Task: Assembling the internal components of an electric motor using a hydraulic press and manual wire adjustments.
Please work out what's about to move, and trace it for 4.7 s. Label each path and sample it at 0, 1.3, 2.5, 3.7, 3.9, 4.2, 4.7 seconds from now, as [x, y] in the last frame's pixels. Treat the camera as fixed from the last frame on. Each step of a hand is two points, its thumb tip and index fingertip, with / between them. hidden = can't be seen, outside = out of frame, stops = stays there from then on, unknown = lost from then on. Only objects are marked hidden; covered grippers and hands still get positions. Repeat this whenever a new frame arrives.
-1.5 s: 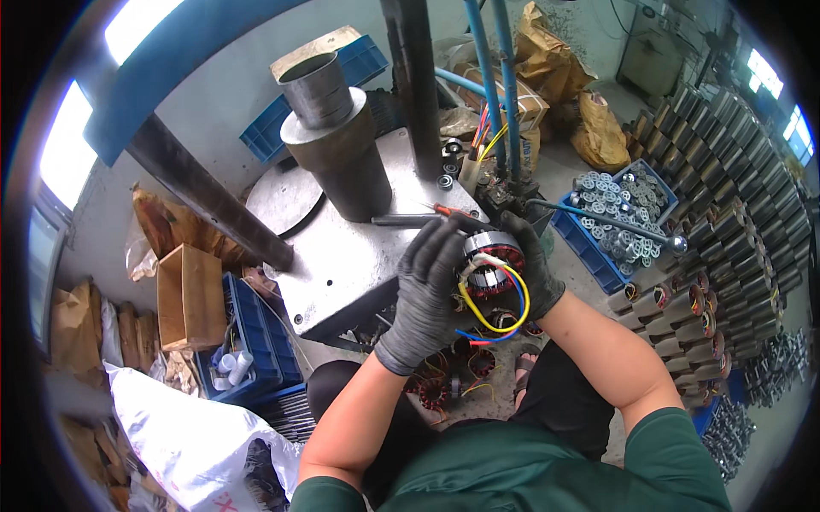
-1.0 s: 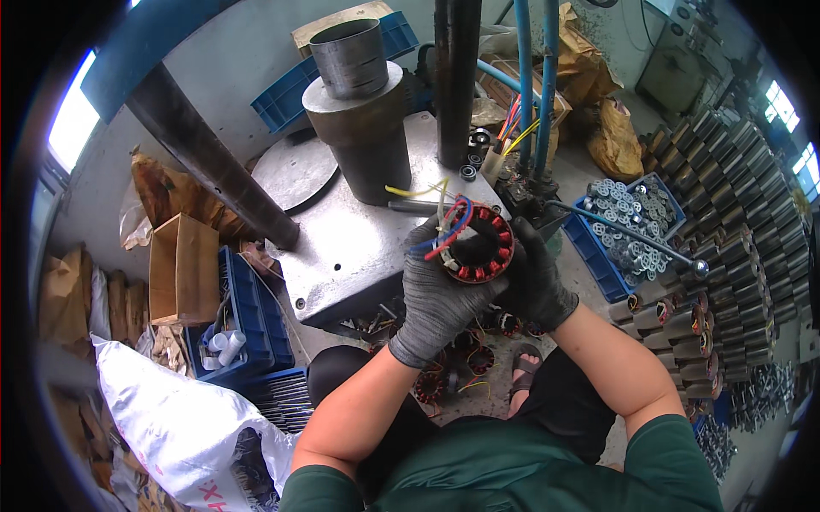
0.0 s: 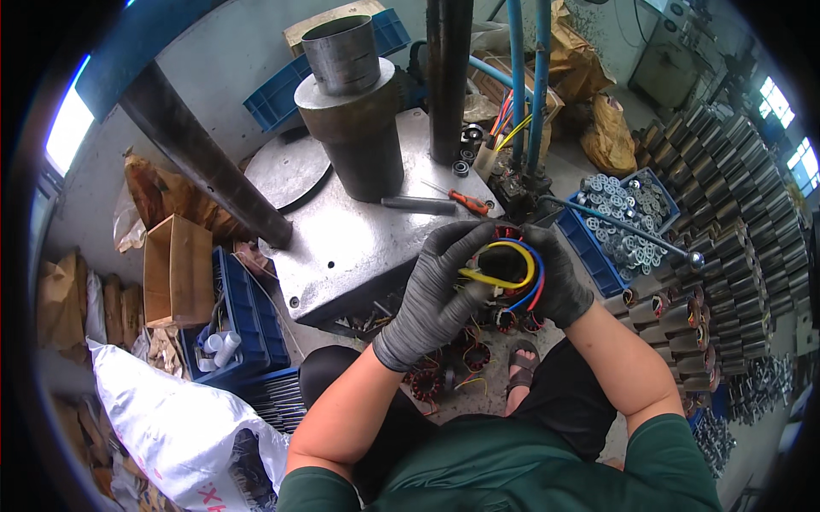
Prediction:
wound motor stator with coloured wires: [502, 262] [478, 271] [478, 237] [337, 20] [302, 30] [334, 19] [334, 19]
left hand: [497, 293]/[489, 230] [469, 274]/[467, 240] [488, 273]/[446, 206] [350, 37]/[302, 21] [307, 43]/[264, 34] [264, 215]/[262, 211] [353, 410]/[336, 405]
right hand: [531, 227]/[489, 231] [464, 308]/[466, 233] [499, 221]/[468, 200] [432, 300]/[417, 283] [431, 309]/[415, 288] [479, 302]/[460, 273] [560, 270]/[544, 238]

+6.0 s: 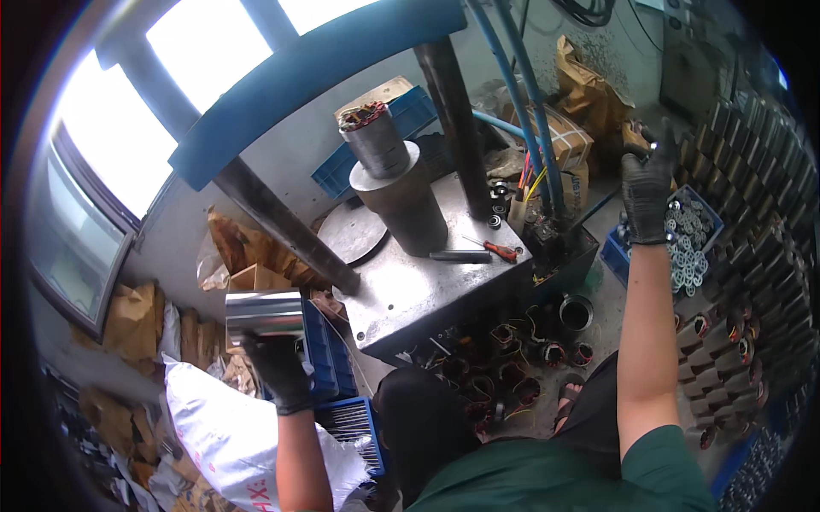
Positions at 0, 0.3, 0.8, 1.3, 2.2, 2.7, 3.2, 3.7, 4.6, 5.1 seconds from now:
shiny steel motor housing: [264, 317] [294, 200] [307, 125] [340, 96] [349, 89] [348, 96] [355, 94] [359, 95] [360, 98] [359, 104]
blue press lever with ball knob: [605, 202] [605, 206] [607, 209] [605, 211] [629, 219] [624, 231] [617, 263] [618, 278] [618, 276] [613, 264]
left hand: [253, 336]/[260, 313] [292, 206]/[305, 194] [307, 113]/[300, 119] [355, 87]/[330, 93] [369, 85]/[333, 82] [382, 135]/[349, 122] [371, 127]/[356, 118] [390, 133]/[352, 118] [391, 133]/[351, 120] [382, 122]/[359, 117]
right hand: [631, 159]/[659, 126] [628, 161]/[662, 127] [624, 167]/[659, 129] [623, 165]/[654, 131] [655, 165]/[653, 161] [646, 190]/[653, 173] [656, 319]/[647, 304] [645, 336]/[654, 332] [647, 328]/[658, 325] [653, 295]/[653, 290]

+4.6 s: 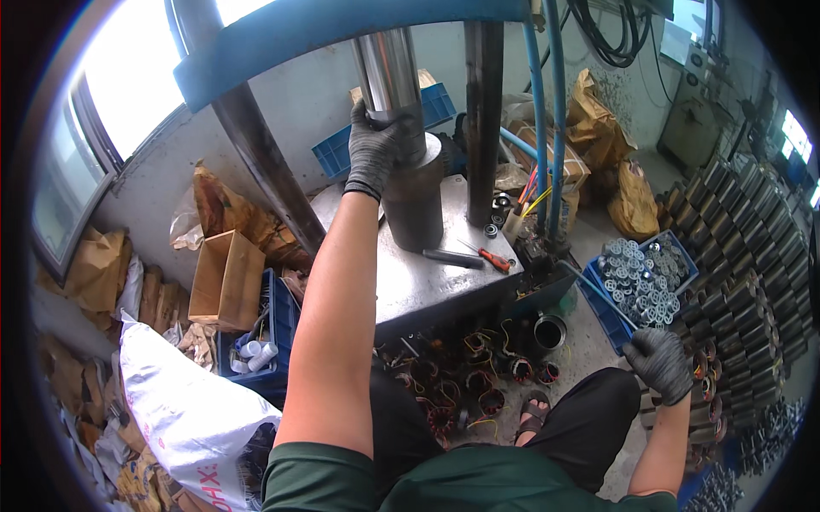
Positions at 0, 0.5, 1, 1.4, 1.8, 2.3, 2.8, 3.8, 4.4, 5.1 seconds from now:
shiny steel motor housing: [387, 77] [389, 82] [386, 79] [388, 78] [389, 87] [387, 95] [388, 99] [389, 108] stops
blue press lever with ball knob: [605, 298] [603, 284] [611, 246] [606, 299] [610, 298] [607, 298] [606, 295] stops
left hand: [411, 119]/[370, 98] [411, 105]/[383, 96] [408, 121]/[377, 102] [407, 120]/[377, 101] [408, 120]/[375, 98] [397, 109]/[380, 107] [403, 112]/[380, 104] [406, 113]/[381, 112] stops
right hand: [627, 349]/[637, 348] [639, 319]/[639, 315] [635, 206]/[640, 188] [622, 361]/[625, 356] [626, 351]/[634, 352] [626, 347]/[634, 349] [625, 349]/[635, 349] [635, 348]/[629, 340] [637, 343]/[630, 336] [636, 342]/[629, 332]

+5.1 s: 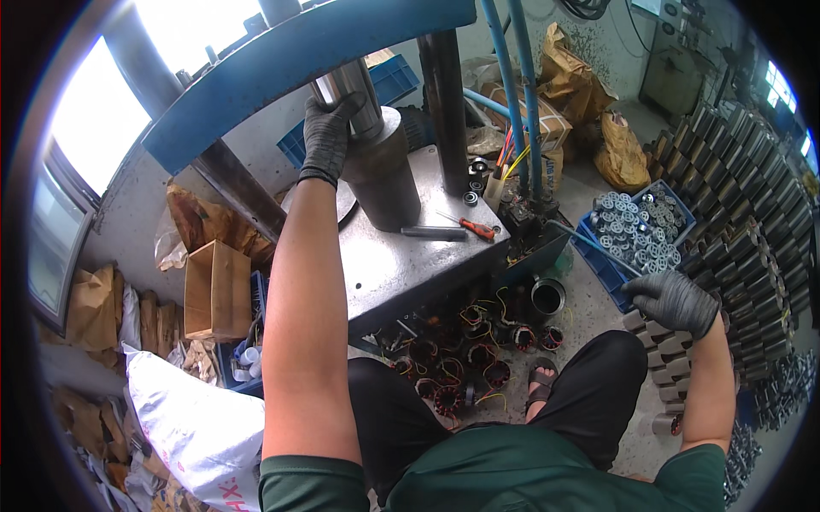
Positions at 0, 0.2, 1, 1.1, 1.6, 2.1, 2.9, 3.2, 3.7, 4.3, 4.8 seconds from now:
shiny steel motor housing: [346, 95] [347, 94] [347, 94] [350, 94] [354, 88] [302, 159] [303, 258] [300, 255] [283, 257] [290, 255] [419, 251]
grey metal spacer sleeve: [368, 128] [368, 128] [368, 128] [368, 128] [369, 127] [380, 187] [405, 239] [408, 248] [405, 110] [354, 109] [354, 109]
blue press lever with ball knob: [602, 252] [603, 254] [600, 246] [602, 245] [608, 181] [611, 188] [624, 239] stops
left hand: [358, 96]/[337, 97] [360, 95]/[337, 96] [360, 97]/[339, 98] [362, 97]/[342, 97] [362, 96]/[330, 85] [372, 177]/[327, 149] [352, 235]/[369, 216] [341, 236]/[361, 217] [320, 235]/[361, 212] [321, 237]/[365, 210] [453, 254]/[451, 221]
right hand: [639, 304]/[630, 293] [642, 299]/[632, 287] [647, 291]/[631, 276] [647, 278]/[634, 262] [612, 90]/[624, 85] [621, 109]/[638, 92] [405, 275]/[398, 201] [409, 278]/[405, 213] [395, 153]/[418, 109] [376, 145]/[398, 112] [497, 216]/[484, 217]

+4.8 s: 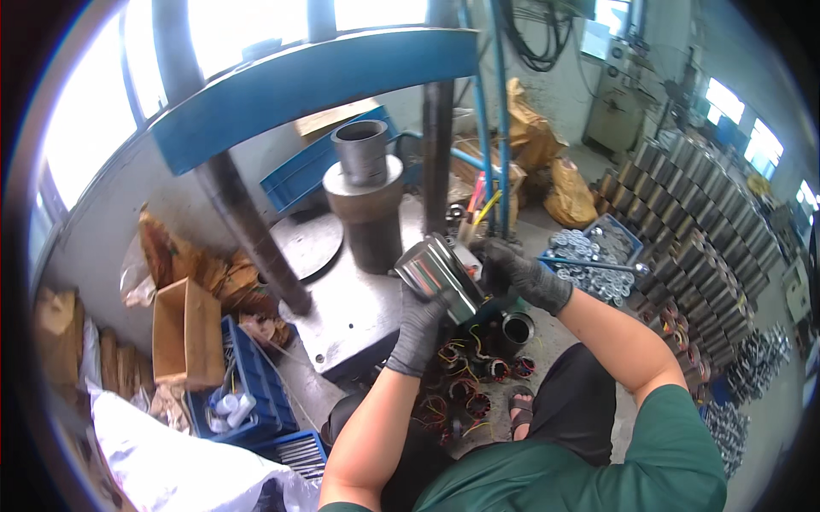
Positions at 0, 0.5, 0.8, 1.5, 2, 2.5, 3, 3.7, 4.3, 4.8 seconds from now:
shiny steel motor housing: [439, 278] [563, 322] [589, 376] [618, 427] [633, 406] [648, 401] stops
wound motor stator with coloured wires: hidden hidden hidden hidden hidden hidden hidden [434, 417] [431, 414] [473, 325]
left hand: [449, 286]/[439, 260] [490, 342]/[491, 310] [459, 375]/[463, 372] [452, 385]/[447, 382] [424, 391]/[422, 384] [445, 390]/[441, 379] [413, 411]/[408, 397] [440, 416]/[441, 405] [441, 410]/[440, 411] [465, 325]/[471, 313]
right hand: [483, 252]/[469, 254] [555, 322]/[541, 313] [585, 380]/[584, 382] [612, 430]/[609, 430] [631, 412]/[630, 411] [585, 371]/[581, 373] [498, 338]/[496, 330] [499, 357]/[493, 350] [480, 348]/[474, 339] [481, 334]/[468, 290]

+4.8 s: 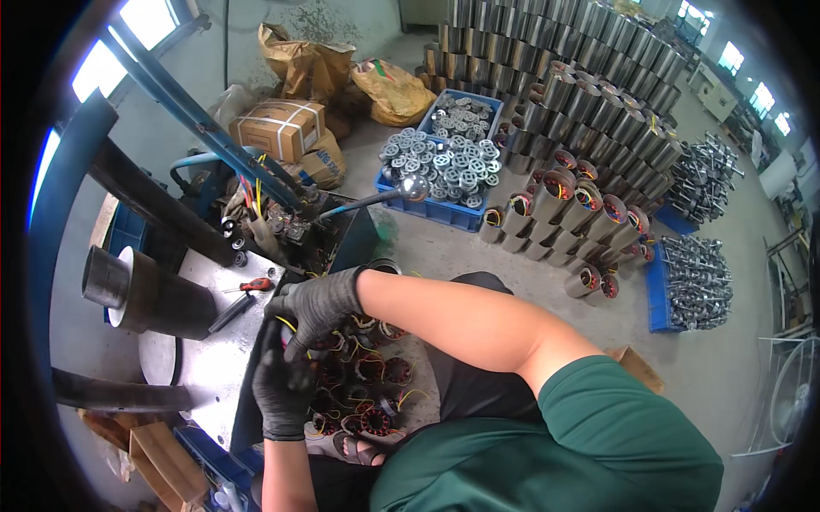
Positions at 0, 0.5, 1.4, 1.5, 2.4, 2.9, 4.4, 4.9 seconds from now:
wound motor stator with coloured wires: [290, 346] [257, 321] [269, 333] [269, 333] [282, 348] [267, 342] [83, 269] [86, 269]
left hand: [278, 355]/[288, 327] [236, 354]/[222, 330] [273, 347]/[270, 337] [275, 347]/[269, 335] [297, 341]/[274, 331] [300, 367]/[261, 338] [94, 261]/[91, 266] [108, 295]/[76, 280]
right hand: [293, 359]/[267, 310] [258, 313]/[248, 302] [272, 333]/[269, 325] [274, 339]/[269, 326] [282, 376]/[269, 329] [259, 287]/[256, 318] [249, 320]/[245, 324] [254, 322]/[249, 324]

